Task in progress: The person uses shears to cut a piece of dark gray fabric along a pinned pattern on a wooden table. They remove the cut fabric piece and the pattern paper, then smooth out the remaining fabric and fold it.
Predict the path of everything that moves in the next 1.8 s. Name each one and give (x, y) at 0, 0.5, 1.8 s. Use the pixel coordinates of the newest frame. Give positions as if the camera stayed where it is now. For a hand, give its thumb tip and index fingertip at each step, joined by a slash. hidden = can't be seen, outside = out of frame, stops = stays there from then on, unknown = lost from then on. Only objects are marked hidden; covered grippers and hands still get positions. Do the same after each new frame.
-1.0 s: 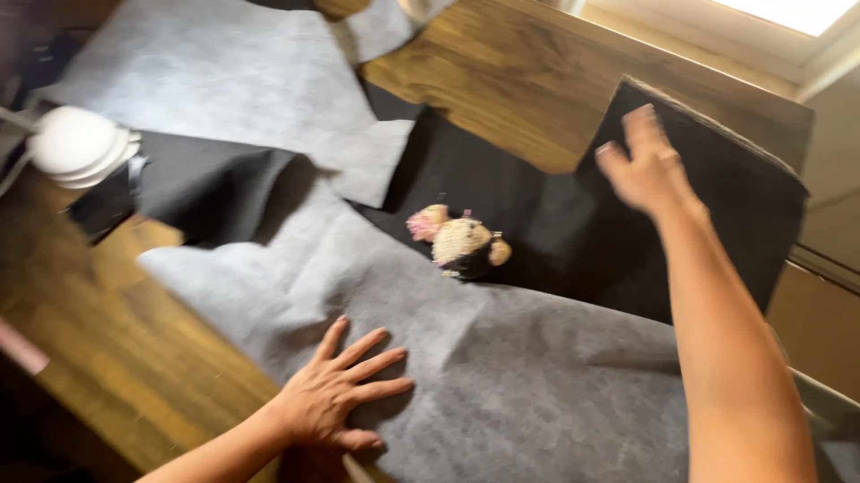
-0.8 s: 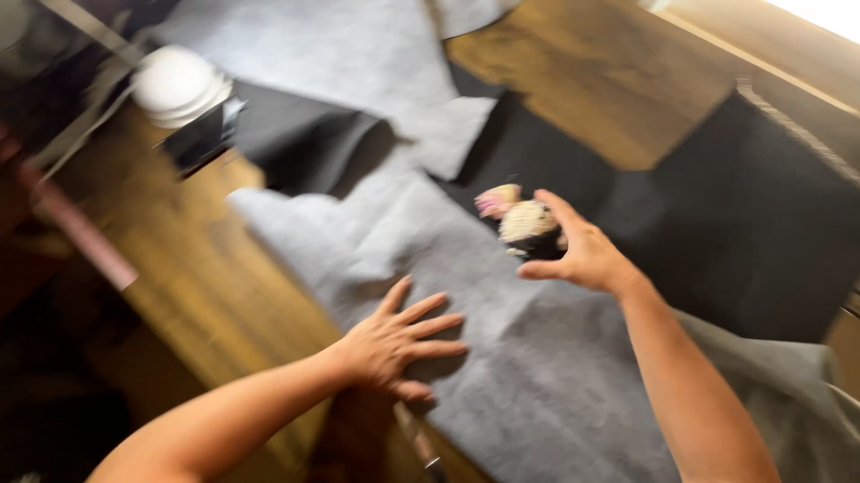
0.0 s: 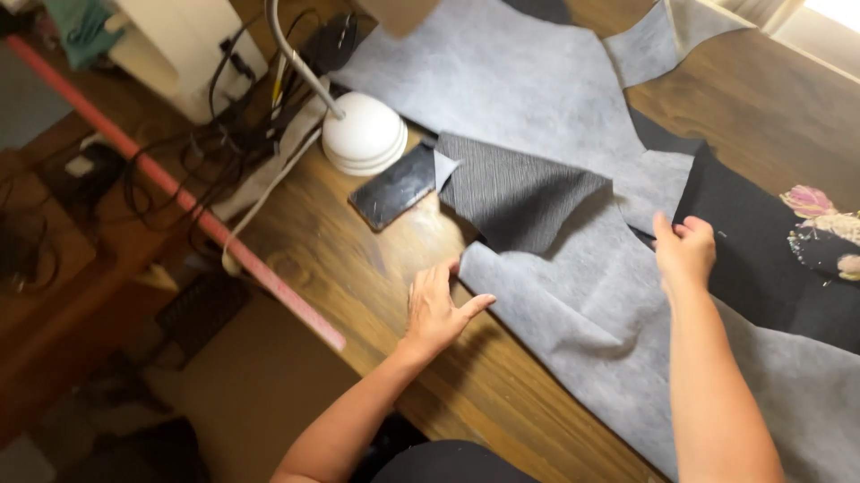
cut gray fabric piece: (504, 87) (552, 68) (531, 86)
large gray fabric sheet: (642, 335) (630, 315) (684, 375)
left hand: (492, 299)/(461, 266) (478, 275)/(451, 277) (445, 245)/(433, 254)
right hand: (660, 213)/(686, 220) (765, 84)/(731, 105) outside

